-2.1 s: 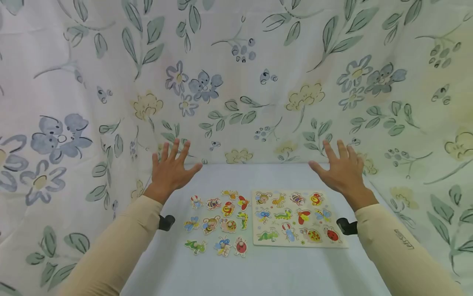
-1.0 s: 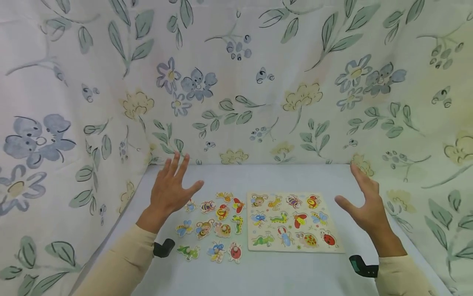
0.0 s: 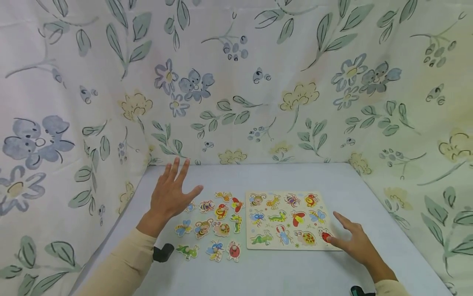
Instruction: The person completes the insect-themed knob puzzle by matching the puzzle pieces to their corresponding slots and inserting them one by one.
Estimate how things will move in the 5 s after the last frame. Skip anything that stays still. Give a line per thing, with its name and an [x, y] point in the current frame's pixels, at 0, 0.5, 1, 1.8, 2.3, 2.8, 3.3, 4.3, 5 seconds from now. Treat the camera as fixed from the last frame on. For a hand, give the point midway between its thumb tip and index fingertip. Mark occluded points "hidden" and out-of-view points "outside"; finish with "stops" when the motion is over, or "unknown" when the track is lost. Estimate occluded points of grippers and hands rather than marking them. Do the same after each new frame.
red and yellow bug puzzle piece: [222, 210] [222, 210] [222, 210] [222, 210] [222, 210] [222, 210] [222, 213] [223, 212] [242, 200]
right hand: [331, 227] [331, 238] stops

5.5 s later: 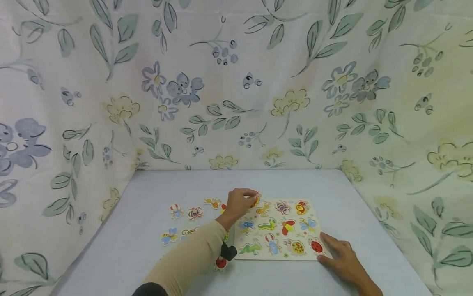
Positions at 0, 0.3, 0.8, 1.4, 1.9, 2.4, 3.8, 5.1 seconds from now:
red and yellow bug puzzle piece: [255, 201] [269, 202] [293, 203] [305, 207] [305, 207] [305, 206] [300, 206] [300, 206]
left hand: [257, 197] [271, 199] [294, 200] [306, 204] [305, 206] [304, 206] [230, 182] [195, 207]

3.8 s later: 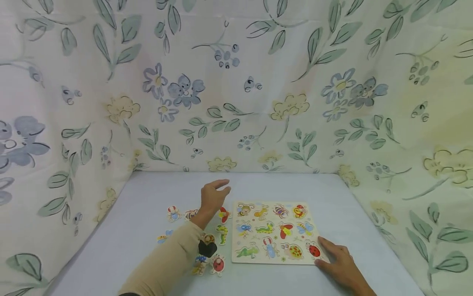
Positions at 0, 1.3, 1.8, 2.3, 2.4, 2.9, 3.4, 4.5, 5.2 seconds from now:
striped spider puzzle piece: [191, 215] [191, 215] [195, 212] [196, 213] [195, 213] [198, 213] [207, 205] [272, 201] [280, 210]
left hand: [229, 185] [192, 210] [193, 212] [195, 210] [196, 210] [196, 212] [206, 204] [272, 199] [279, 207]

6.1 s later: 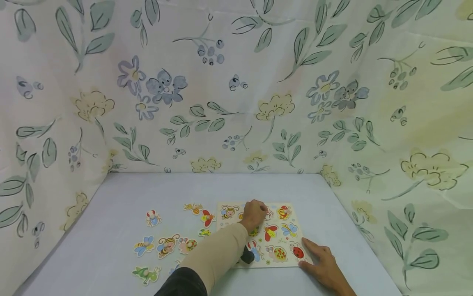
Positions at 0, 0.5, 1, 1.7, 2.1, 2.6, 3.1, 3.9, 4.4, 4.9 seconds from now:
left hand: [266, 212] [268, 212] [268, 211] [268, 212] [267, 213] [265, 203] [233, 194] [200, 202] [193, 204] [194, 207]

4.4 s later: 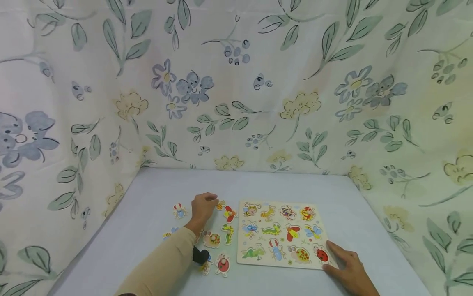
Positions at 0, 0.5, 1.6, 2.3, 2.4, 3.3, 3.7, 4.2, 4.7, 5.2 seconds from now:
orange ant puzzle piece: [219, 204] [219, 204] [213, 204] [218, 197] [220, 200] [216, 196] [216, 197] [237, 196] [263, 202] [269, 211]
left hand: [216, 199] [218, 203] [212, 203] [215, 197] [215, 197] [212, 196] [210, 197] [233, 198] [259, 204] [266, 212]

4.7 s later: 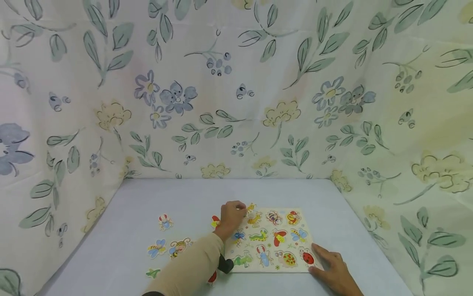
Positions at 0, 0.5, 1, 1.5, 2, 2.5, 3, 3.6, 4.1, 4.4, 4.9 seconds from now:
orange ant puzzle piece: [250, 208] [256, 216] stops
left hand: [246, 210] [253, 217] [254, 220] [254, 221] [252, 219] [224, 206] [191, 213] [176, 240] stops

